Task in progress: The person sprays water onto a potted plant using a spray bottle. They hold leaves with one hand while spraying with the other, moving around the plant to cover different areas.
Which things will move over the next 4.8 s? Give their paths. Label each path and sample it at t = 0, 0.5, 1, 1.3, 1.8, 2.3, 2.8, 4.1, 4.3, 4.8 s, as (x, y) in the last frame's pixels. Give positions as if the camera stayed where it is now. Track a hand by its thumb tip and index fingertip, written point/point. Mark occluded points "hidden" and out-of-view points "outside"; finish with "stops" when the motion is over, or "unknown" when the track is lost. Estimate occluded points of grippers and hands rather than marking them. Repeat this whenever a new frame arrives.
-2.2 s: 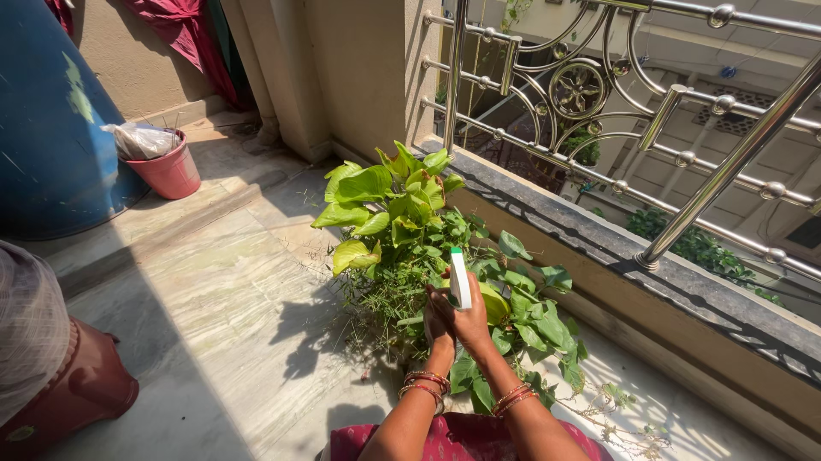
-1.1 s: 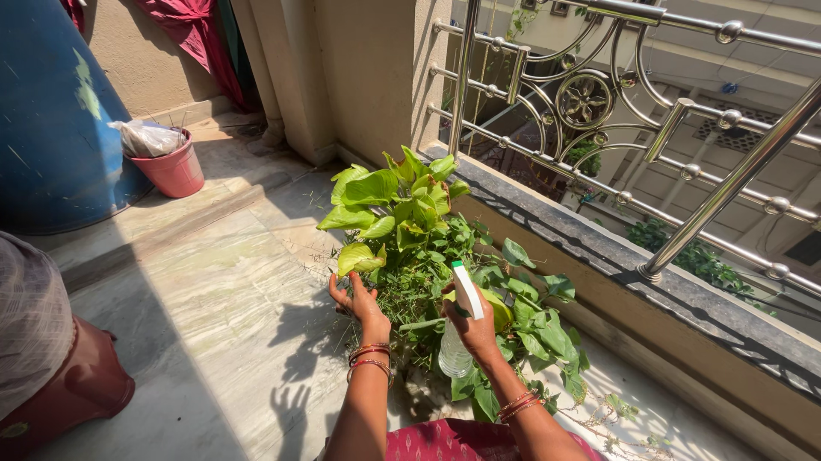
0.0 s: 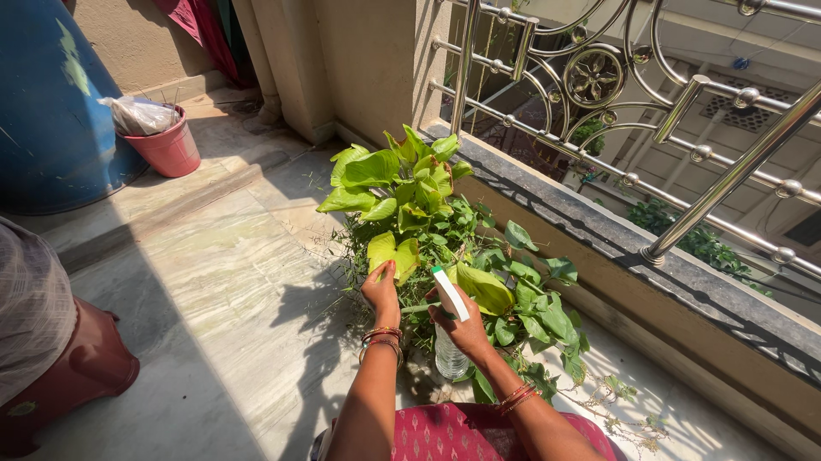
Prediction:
clear spray bottle with white and green trigger head: (452, 327) (447, 337) (449, 336) (451, 339) (448, 340) (444, 338) (442, 337) (460, 337) (464, 341) (468, 342)
left hand: (393, 262)/(389, 260) (398, 278)/(383, 251) (400, 278)/(371, 245) (402, 279)/(373, 245) (403, 277)/(375, 243) (400, 260)/(384, 244) (399, 272)/(388, 246) (397, 271)/(384, 245) stops
right hand: (430, 310)/(432, 292) (425, 323)/(426, 306) (423, 326)/(427, 306) (424, 320)/(432, 311) (422, 324)/(429, 316) (417, 322)/(419, 308) (413, 315)/(421, 313) (434, 319)/(441, 313) (437, 321)/(445, 318) (443, 322)/(448, 315)

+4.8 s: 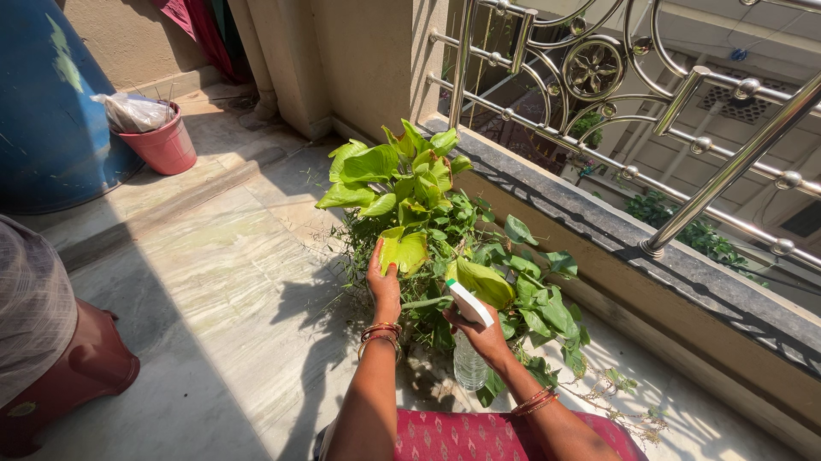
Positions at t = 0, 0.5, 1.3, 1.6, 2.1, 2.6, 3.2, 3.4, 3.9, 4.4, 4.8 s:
clear spray bottle with white and green trigger head: (470, 336) (469, 335) (491, 310) (490, 303) (496, 298) (487, 313) (485, 337) (482, 336) (486, 339) stops
left hand: (396, 265)/(382, 238) (395, 263)/(379, 237) (410, 246)/(411, 226) (441, 227)/(420, 210) (446, 213)/(435, 214) (448, 270)/(441, 237) (438, 277)/(428, 236) (440, 275)/(429, 235) (442, 270)/(426, 231) (447, 268)/(427, 230) (447, 265)/(428, 228)
right hand: (444, 316)/(449, 309) (442, 318)/(449, 313) (469, 286)/(474, 280) (469, 275)/(474, 271) (473, 272)/(478, 271) (460, 289)/(465, 279) (458, 309)/(465, 304) (457, 311)/(464, 307) (461, 315)/(469, 308) (466, 316)/(473, 312) (464, 319)/(472, 314)

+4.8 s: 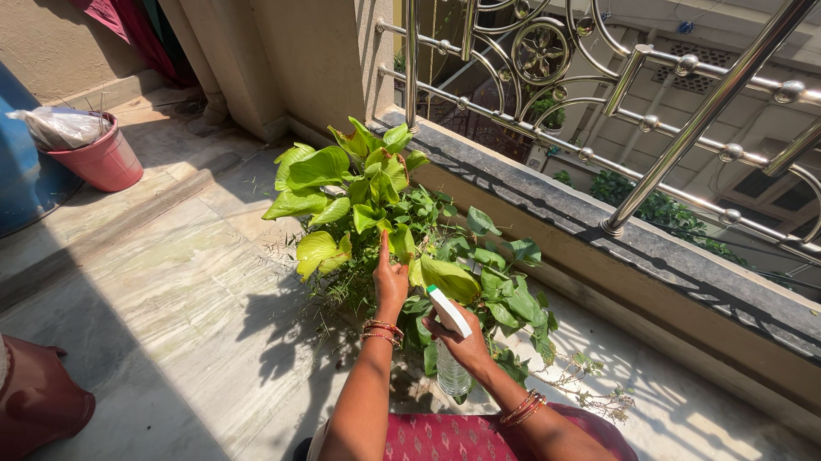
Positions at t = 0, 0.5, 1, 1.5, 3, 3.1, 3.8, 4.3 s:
clear spray bottle with white and green trigger head: (452, 343) (482, 320) (494, 312) (481, 319) (467, 331) (470, 326) (473, 323) (479, 322)
left hand: (406, 266)/(381, 230) (413, 266)/(410, 243) (439, 281)/(437, 272) (413, 266)/(404, 256) (416, 259)/(392, 226) (416, 259)/(392, 226) (419, 258)/(394, 226) (425, 258)/(400, 226)
right hand: (423, 322)/(431, 316) (464, 298)/(469, 287) (476, 291)/(480, 274) (458, 301)/(461, 286) (441, 306)/(450, 303) (447, 300)/(453, 297) (451, 298)/(457, 294) (457, 298)/(462, 291)

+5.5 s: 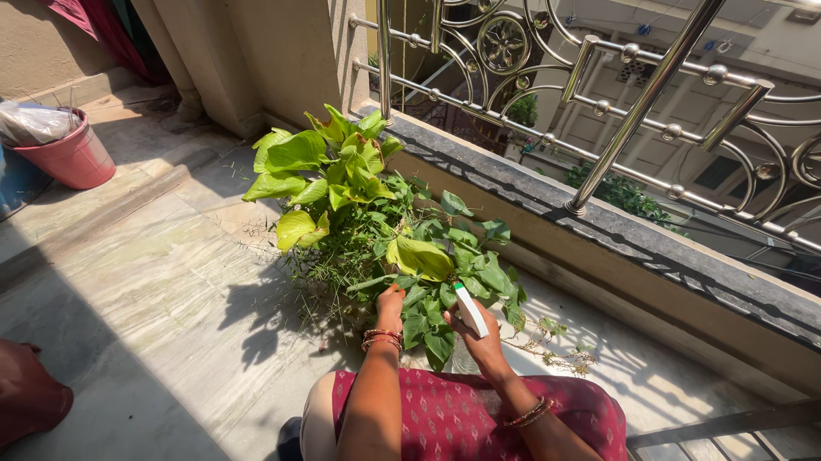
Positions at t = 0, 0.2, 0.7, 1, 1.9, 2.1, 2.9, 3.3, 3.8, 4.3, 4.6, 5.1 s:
clear spray bottle with white and green trigger head: (472, 329) (463, 333) (454, 352) (445, 360) (438, 354) (434, 356) (430, 360) (436, 359) (432, 357) (427, 355) (424, 355) (416, 356)
left hand: (405, 287)/(399, 279) (409, 287)/(402, 284) (429, 314)/(408, 307) (422, 311)/(405, 295) (409, 289)/(408, 276) (409, 290)/(404, 271) (412, 288)/(408, 270) (412, 289)/(410, 271) (412, 288)/(411, 271) (382, 283)/(387, 269) (370, 292)/(358, 272) (374, 266)/(376, 272)
right hand: (444, 316)/(451, 313) (436, 322)/(443, 319) (430, 343)/(438, 338) (421, 352)/(430, 347) (418, 338)/(426, 335) (413, 339)/(424, 340) (407, 342)/(418, 341) (416, 337)/(427, 341) (411, 340)/(421, 340) (405, 335)/(414, 333) (401, 335)/(411, 333) (390, 338)/(400, 335)

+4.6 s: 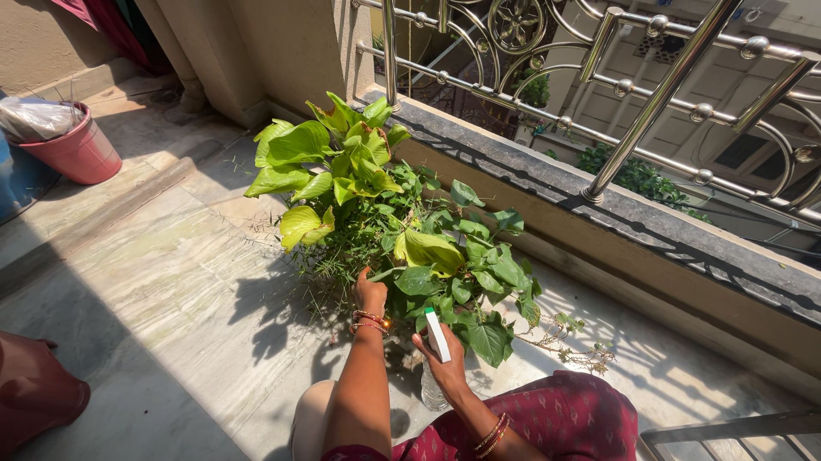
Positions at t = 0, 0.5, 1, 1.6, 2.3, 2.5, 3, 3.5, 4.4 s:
left hand: (380, 288)/(368, 268) (384, 262)/(386, 268) (382, 262)/(391, 262) (379, 262)/(392, 263) (381, 261)/(394, 262) (381, 261)/(394, 263) (381, 260)/(394, 261) (394, 281)/(378, 271) (407, 290)/(410, 294)
right hand: (413, 338)/(424, 335) (402, 341)/(412, 338) (397, 346)/(408, 343) (403, 340)/(414, 338) (398, 347)/(409, 344) (399, 348)/(410, 342) (401, 347)/(412, 343) (411, 337)/(421, 334) (417, 331)/(427, 327)

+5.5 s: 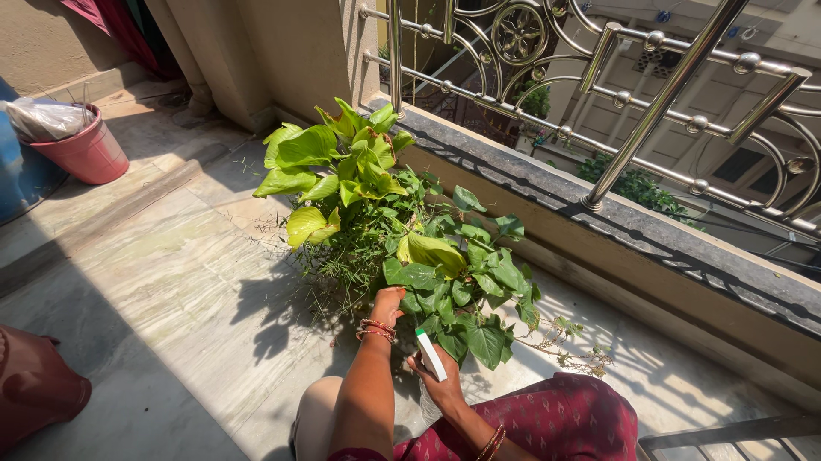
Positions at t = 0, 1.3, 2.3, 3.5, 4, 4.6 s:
clear spray bottle with white and green trigger head: (432, 375) (431, 373) (448, 369) (441, 373) stops
left hand: (406, 284)/(409, 282) (408, 283)/(409, 282) (434, 297)/(422, 287) (425, 302)/(425, 288) stops
right hand: (408, 361)/(419, 360) (407, 356)/(418, 353) (428, 346)/(437, 345) (418, 355)/(429, 354) (421, 355)/(432, 354) (426, 352)/(435, 355)

